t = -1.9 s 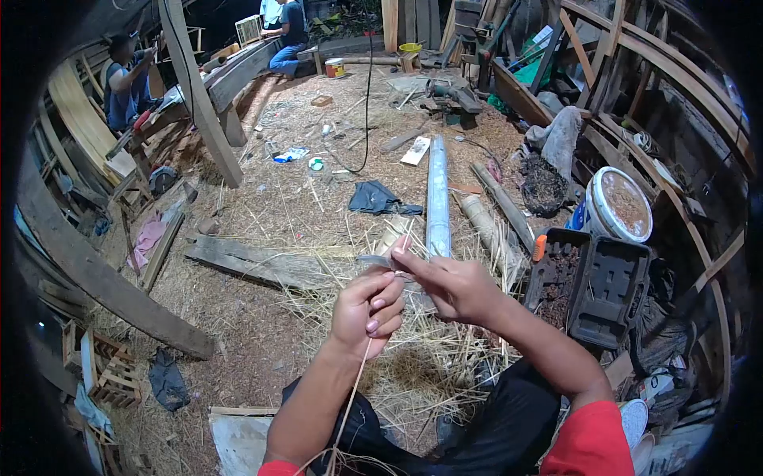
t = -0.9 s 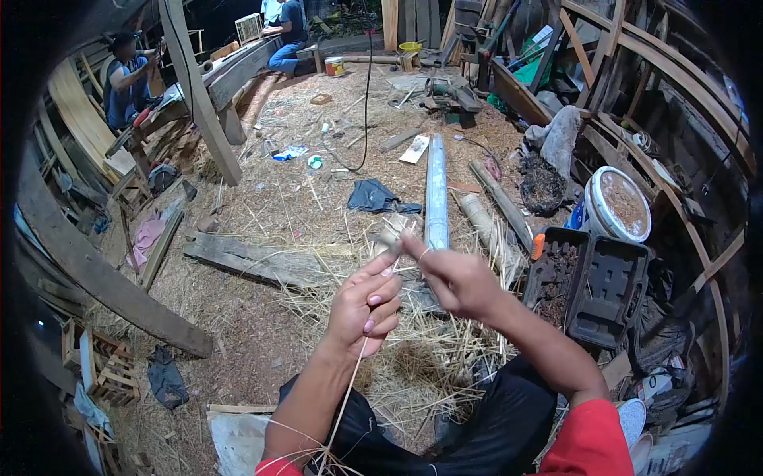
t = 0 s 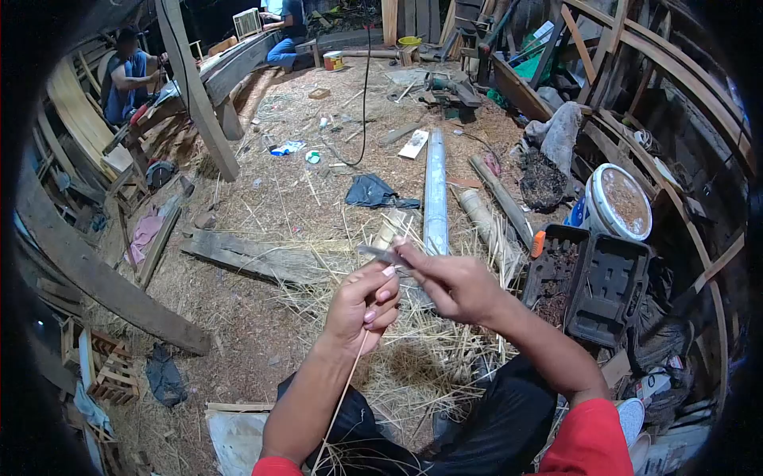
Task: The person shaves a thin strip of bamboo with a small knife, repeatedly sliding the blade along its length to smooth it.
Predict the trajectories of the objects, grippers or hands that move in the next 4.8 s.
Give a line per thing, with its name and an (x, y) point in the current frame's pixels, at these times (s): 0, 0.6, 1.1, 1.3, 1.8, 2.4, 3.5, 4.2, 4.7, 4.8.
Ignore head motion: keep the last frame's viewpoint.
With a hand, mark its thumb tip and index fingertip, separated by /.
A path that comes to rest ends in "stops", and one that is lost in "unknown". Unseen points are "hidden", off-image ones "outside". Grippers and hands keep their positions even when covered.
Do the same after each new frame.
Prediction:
small knife: (403, 262) (410, 257) (455, 223) (406, 264) (458, 221) (412, 253) (417, 245) (415, 257) (423, 240) (426, 245)
left hand: (388, 269)/(400, 256) (390, 271)/(406, 249) (399, 276)/(410, 245) (390, 272)/(404, 246) (396, 277)/(412, 245) (393, 271)/(400, 238) (388, 270)/(403, 241) (396, 276)/(413, 245) stops
right hand: (423, 280)/(401, 241) (419, 273)/(406, 230) (452, 230)/(449, 192) (417, 279)/(405, 234) (450, 222)/(451, 189) (420, 266)/(411, 221) (422, 265)/(419, 216) (425, 261)/(425, 212) (429, 259)/(435, 205) (434, 257)/(439, 204)

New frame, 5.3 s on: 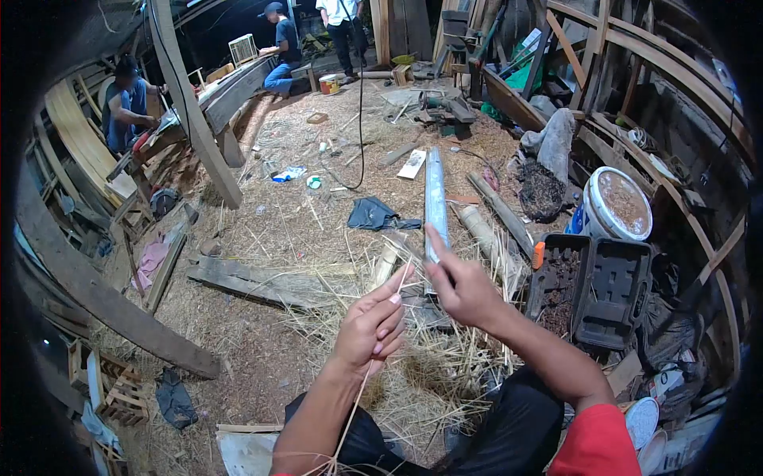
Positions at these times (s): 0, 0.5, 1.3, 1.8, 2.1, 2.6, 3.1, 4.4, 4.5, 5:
small knife: (423, 261) (409, 278) (440, 253) (418, 263) (440, 255) (406, 277) (396, 283) (428, 260) (457, 228) (416, 269)
thin bamboo strip: (368, 367) (369, 364) (368, 363) (370, 364) (375, 357) (368, 354) stops
left hand: (399, 299)/(411, 269) (391, 293)/(404, 270) (388, 294)/(406, 266) (396, 298)/(406, 269) (398, 294)/(413, 274) (381, 291)/(393, 263) (380, 296)/(398, 264) (379, 298)/(401, 265) (386, 304)/(413, 273) (389, 297)/(405, 269)
right hand: (427, 271)/(433, 225) (420, 286)/(418, 234) (438, 262)/(436, 228) (426, 272)/(418, 236) (421, 260)/(417, 249) (411, 297)/(406, 252) (410, 303)/(387, 267) (433, 272)/(416, 235) (454, 237)/(449, 203) (428, 283)/(409, 245)

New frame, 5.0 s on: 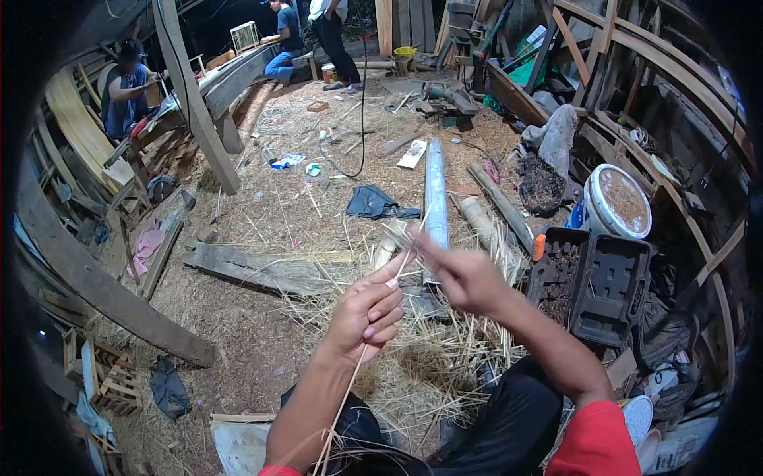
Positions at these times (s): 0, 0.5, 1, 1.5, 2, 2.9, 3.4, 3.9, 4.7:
small knife: (421, 253) (408, 268) (405, 272) (402, 276) (461, 211) (451, 228) (402, 281) (423, 261) (406, 277)
right hand: (433, 269)/(414, 229) (423, 280)/(403, 243) (426, 284)/(402, 251) (419, 289)/(398, 254) (463, 221)/(461, 189) (450, 239)/(445, 212) (422, 296)/(395, 260) (436, 267)/(418, 234) (416, 289)/(398, 249)

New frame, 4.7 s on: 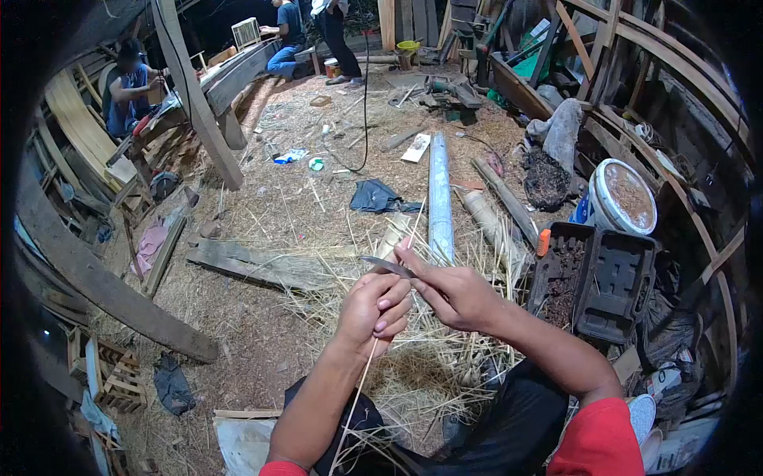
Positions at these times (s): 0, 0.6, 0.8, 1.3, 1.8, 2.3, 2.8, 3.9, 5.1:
small knife: (408, 273) (457, 217) (446, 225) (401, 268) (403, 264) (425, 254) (417, 257) (454, 224) (427, 246)
right hand: (419, 285)/(400, 244) (460, 227)/(453, 201) (447, 233)/(433, 223) (420, 287)/(395, 254) (428, 277)/(405, 241) (437, 263)/(419, 230) (436, 273)/(410, 237) (456, 234)/(445, 204) (426, 265)/(416, 221)

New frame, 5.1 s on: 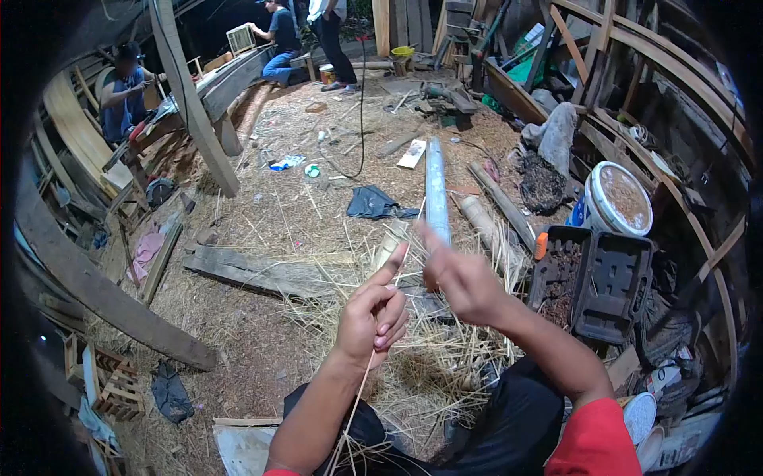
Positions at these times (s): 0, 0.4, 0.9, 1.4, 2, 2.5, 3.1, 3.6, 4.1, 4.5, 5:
small knife: (429, 251) (441, 233) (416, 274) (486, 221) (431, 250) (428, 260) (427, 262) (434, 252) (424, 270) (451, 252) (428, 264)
thin bamboo strip: (376, 347) (375, 347) (372, 357) (397, 348) (378, 363) stops
left hand: (393, 287)/(409, 250) (397, 299)/(421, 255) (398, 296)/(417, 257) (424, 305)/(445, 267) (403, 293)/(421, 252) (406, 290)/(420, 255) (402, 289)/(419, 254) (401, 288)/(421, 254) (402, 288)/(420, 253) (399, 284)/(422, 255) (409, 291)/(424, 261)
right hand: (429, 270)/(418, 227) (447, 249)/(439, 201) (430, 288)/(413, 240) (462, 224)/(458, 235) (441, 267)/(439, 218) (438, 274)/(429, 239) (435, 277)/(427, 234) (439, 273)/(445, 215) (436, 281)/(436, 230) (446, 260)/(445, 216) (439, 276)/(428, 234)

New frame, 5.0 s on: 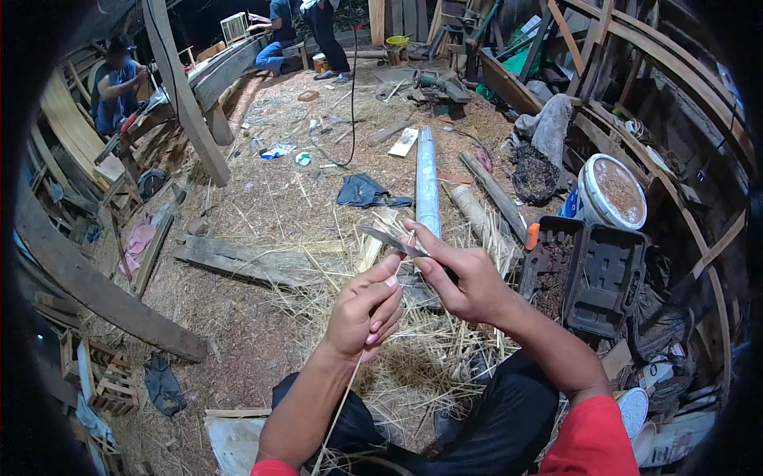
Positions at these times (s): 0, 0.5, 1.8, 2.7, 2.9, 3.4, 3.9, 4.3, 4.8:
small knife: (412, 251) (417, 240) (462, 229) (410, 249) (460, 201) (402, 260) (451, 220) (438, 245) (474, 222)
thin bamboo strip: (361, 352) (361, 354) (374, 347) (364, 347) (374, 342) (365, 337) (362, 308) (383, 174) (406, 226)
left hand: (393, 279)/(409, 248) (395, 278)/(409, 245) (403, 283)/(417, 253) (388, 278)/(405, 240) (400, 285)/(420, 243) (390, 274)/(404, 244) (369, 215)/(387, 206) (376, 137)/(391, 133) (379, 240)/(396, 238)
right hand: (423, 264)/(412, 221) (427, 250)/(415, 225) (429, 230)/(431, 240) (424, 258)/(413, 214) (459, 214)/(457, 179) (422, 263)/(403, 228) (445, 215)/(432, 212) (423, 243)/(406, 251) (461, 206)/(435, 210)

